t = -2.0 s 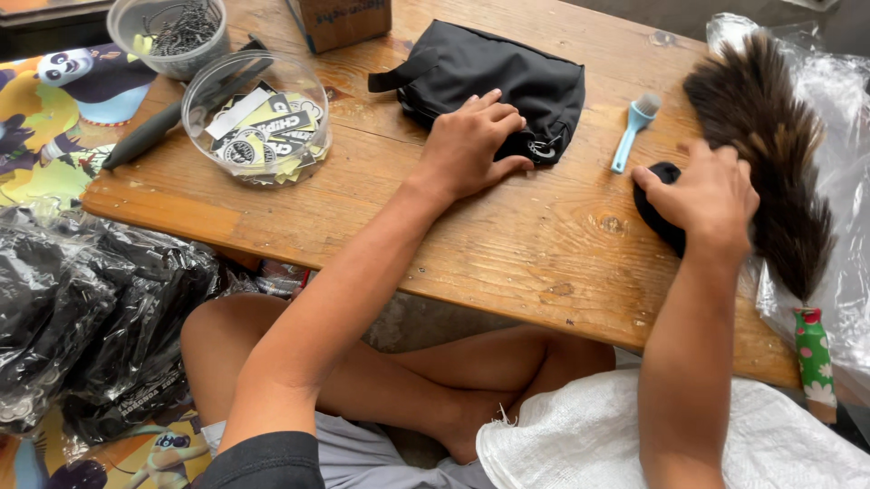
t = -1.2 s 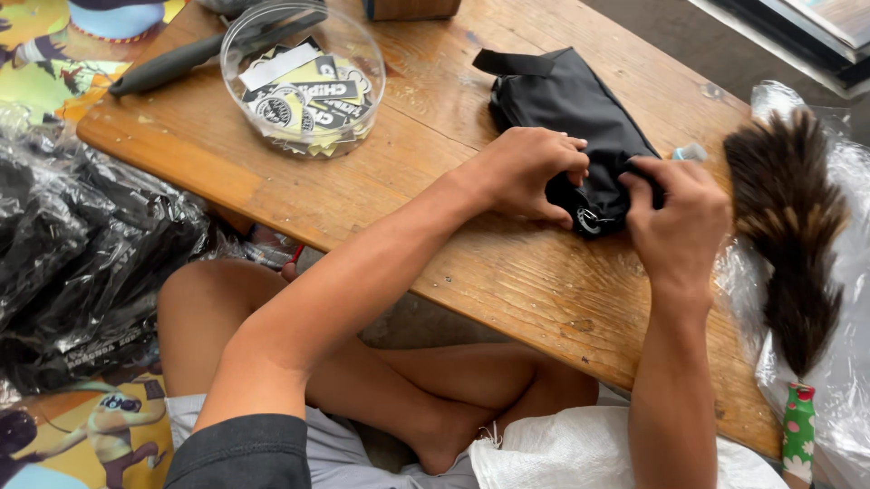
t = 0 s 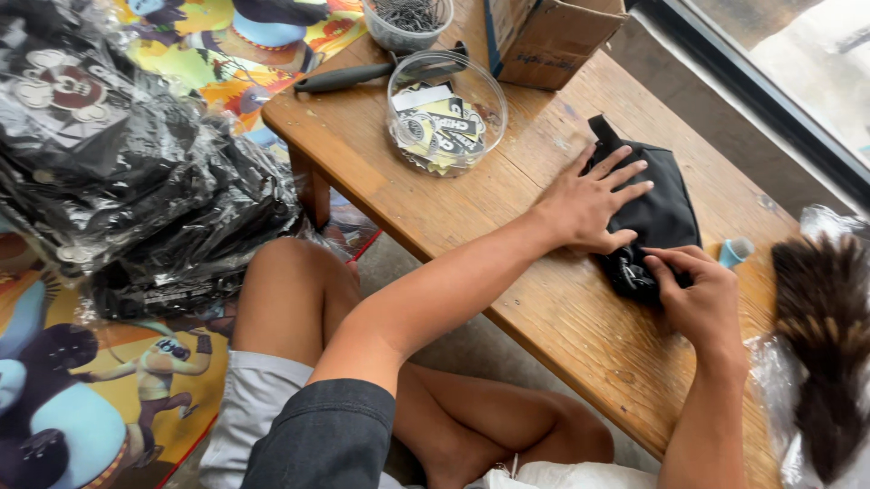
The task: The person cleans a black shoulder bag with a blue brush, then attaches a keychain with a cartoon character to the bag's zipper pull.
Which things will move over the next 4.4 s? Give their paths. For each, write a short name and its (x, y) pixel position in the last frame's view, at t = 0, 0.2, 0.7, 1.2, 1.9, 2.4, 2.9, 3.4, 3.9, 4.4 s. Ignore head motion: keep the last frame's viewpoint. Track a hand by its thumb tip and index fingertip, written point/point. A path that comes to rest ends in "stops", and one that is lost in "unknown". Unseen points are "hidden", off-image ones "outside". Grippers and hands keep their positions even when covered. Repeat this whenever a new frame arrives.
black zip bag with red print: (647, 211) (650, 216) (637, 216) (633, 219) (639, 212) (640, 195) (647, 191) (685, 183) (642, 214) (597, 221)
black cloth: (673, 272) (698, 248) (657, 235) (733, 348) (727, 351) (727, 351) (727, 351) (727, 351) (727, 351) hidden
left hand: (638, 245)/(653, 190) (635, 244)/(647, 196) (625, 243)/(637, 200) (638, 212)/(649, 163) (603, 188)/(623, 156) (608, 196)/(612, 184) (600, 217)/(611, 193) (656, 173)/(634, 84) (613, 148)/(602, 125) (641, 172)/(645, 118)
right hand: (652, 268)/(644, 259) (694, 242)/(694, 234) (644, 237)/(642, 230) (748, 348)/(754, 325) (604, 306)/(627, 274) (634, 289)/(668, 254) (647, 260)/(660, 242) (753, 235)/(766, 225) (733, 246)/(721, 260) (480, 17)/(474, 13)

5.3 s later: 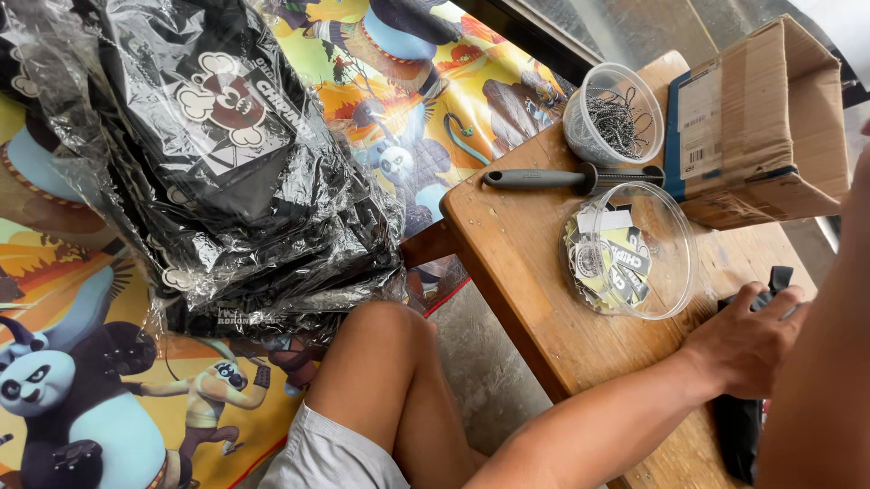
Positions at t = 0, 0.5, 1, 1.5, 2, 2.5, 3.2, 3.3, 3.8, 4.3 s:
black zip bag with red print: (745, 394) (757, 404) (733, 386) (789, 393) (796, 395) (764, 386) (732, 375) stops
cartoon skull-and-crossbones keychain: hidden hidden hidden hidden (795, 189) outside (830, 344) (823, 340) (868, 379) outside
open cardboard box: (754, 129) (761, 146) (766, 163) (820, 167) (809, 162) (764, 187) stops
left hand: (810, 379)/(817, 338) (829, 404)/(838, 337) (806, 368)/(831, 338) (799, 377)/(842, 345) (786, 365)/(816, 304) (829, 363)/(833, 322) (797, 350)/(816, 336) (797, 346)/(812, 328) (844, 375)/outside (843, 378)/outside

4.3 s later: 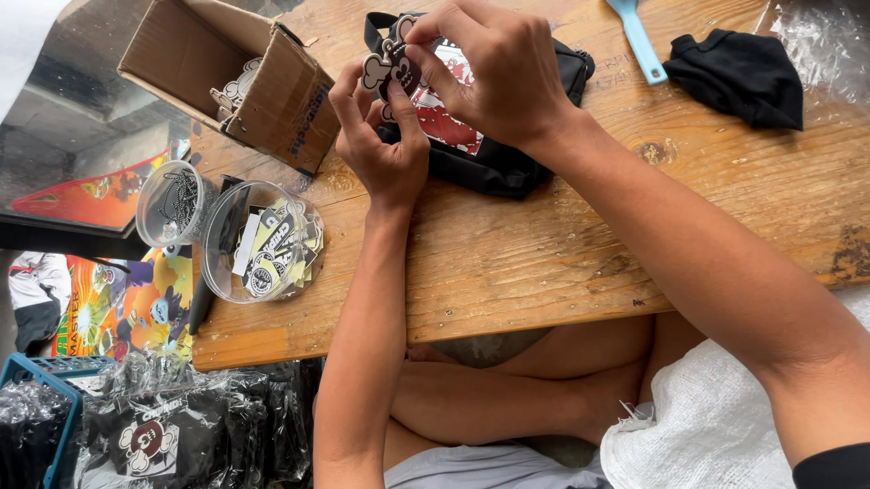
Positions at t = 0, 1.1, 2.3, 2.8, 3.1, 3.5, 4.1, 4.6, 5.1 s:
cartoon skull-and-crossbones keychain: (396, 65) (405, 66) (416, 56) (412, 72) (411, 61) (408, 62) (422, 86) (412, 89) (408, 77)
left hand: (395, 91)/(370, 73) (407, 88)/(382, 68) (398, 97)/(409, 68) (387, 90)/(358, 64) (406, 84)/(388, 61) (404, 85)/(402, 76) (392, 87)/(389, 87) (379, 84)/(376, 84) (374, 83)/(370, 86)
right hand: (412, 52)/(420, 48) (422, 48)/(433, 60) (433, 54)/(412, 51) (430, 66)/(398, 63) (427, 61)/(404, 53) (429, 62)/(413, 63) (425, 71)/(426, 60) (416, 79)/(418, 73) (439, 84)/(411, 50)

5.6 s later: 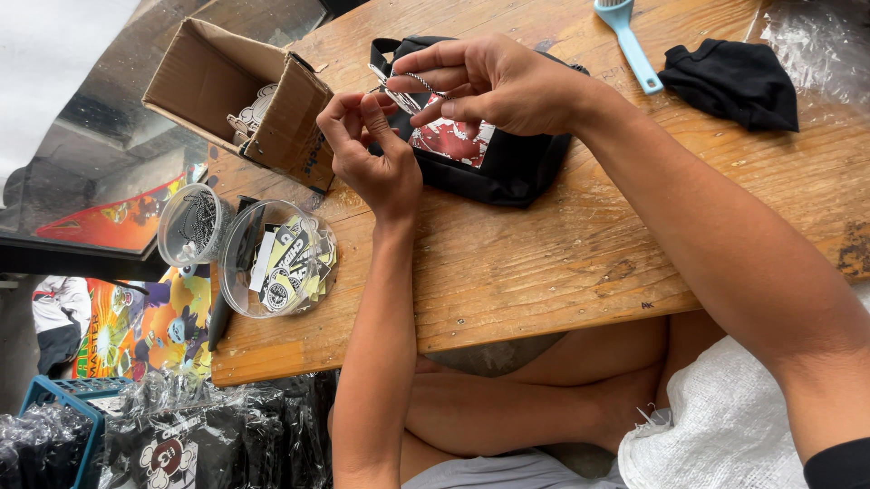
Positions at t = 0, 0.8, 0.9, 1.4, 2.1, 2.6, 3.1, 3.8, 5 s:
black zip bag with red print: (478, 128) (478, 128) (478, 128) (478, 128) (478, 128) (448, 85) (457, 53) (442, 76) (449, 86)
cartoon skull-and-crossbones keychain: (400, 92) (413, 110) (415, 110) (421, 118) (474, 49) outside (502, 33) (517, 130) (542, 64)
left hand: (368, 107)/(366, 111) (391, 110)/(386, 108) (396, 111)/(388, 108) (405, 116)/(400, 113) (381, 105)/(356, 83) (413, 123)/(399, 173) (444, 175)/(418, 113) (440, 131)/(431, 123) (498, 164)/(468, 94)
right hand: (440, 126)/(397, 81) (410, 105)/(424, 94) (407, 104)/(415, 95) (405, 101)/(403, 93) (450, 10)/(456, 9) outside outside/(563, 19) (459, 141)/(466, 151) outside/(535, 28)

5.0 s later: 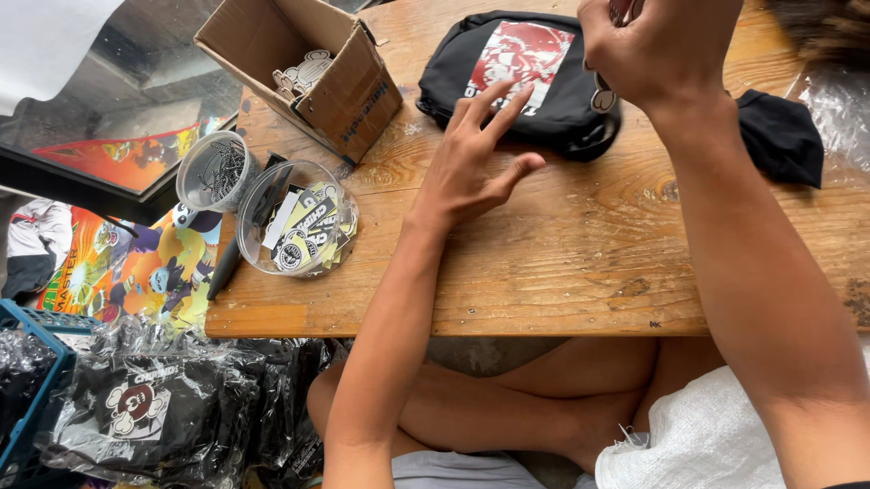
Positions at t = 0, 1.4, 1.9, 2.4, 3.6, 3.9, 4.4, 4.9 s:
black zip bag with red print: (522, 82) (531, 67) (509, 74) (498, 85) (513, 77) (510, 78) (491, 83) (479, 79)
cartoon skull-and-crossbones keychain: (604, 82) (586, 148) (575, 149) (568, 122) (603, 153) (603, 155) (579, 141) (568, 150)
left hand: (543, 167)/(530, 95) (472, 130)/(477, 101) (472, 113)/(470, 114) (500, 129)/(492, 137) (513, 147)/(526, 135) (513, 152)/(529, 136) (510, 129)/(507, 125) (500, 119)/(504, 122)
right hand: (584, 12)/(606, 46) (537, 117)/(549, 125) (529, 119)/(537, 127) (528, 80)/(571, 93) (549, 137)/(558, 139) (552, 140)/(558, 154) (533, 125)/(536, 137) (523, 126)/(529, 129)

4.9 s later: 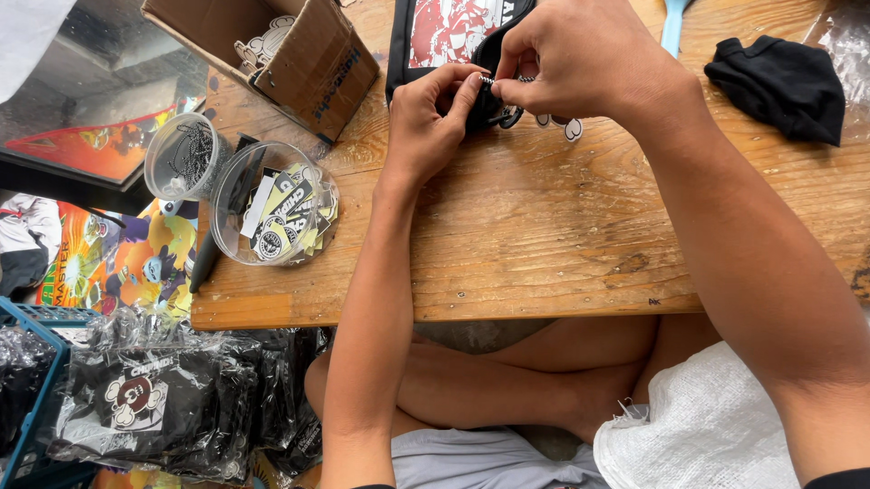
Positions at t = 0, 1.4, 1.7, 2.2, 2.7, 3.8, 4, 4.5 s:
cartoon skull-and-crossbones keychain: (557, 117) (547, 109) (542, 102) (534, 106) (541, 106) (549, 100) (548, 100) (555, 91)
left hand: (481, 86)/(487, 89) (473, 78)/(470, 83) (472, 77)/(469, 83) (472, 71)/(468, 70) (483, 78)/(488, 44) (496, 81)/(503, 86) (502, 89)/(507, 78) (518, 97)/(517, 82)
right hand: (507, 92)/(514, 95) (493, 84)/(507, 83) (489, 76)/(504, 73) (491, 85)/(491, 80) (482, 85)/(497, 75) (506, 73)/(517, 68) (519, 75)/(524, 75) (512, 74)/(519, 71)

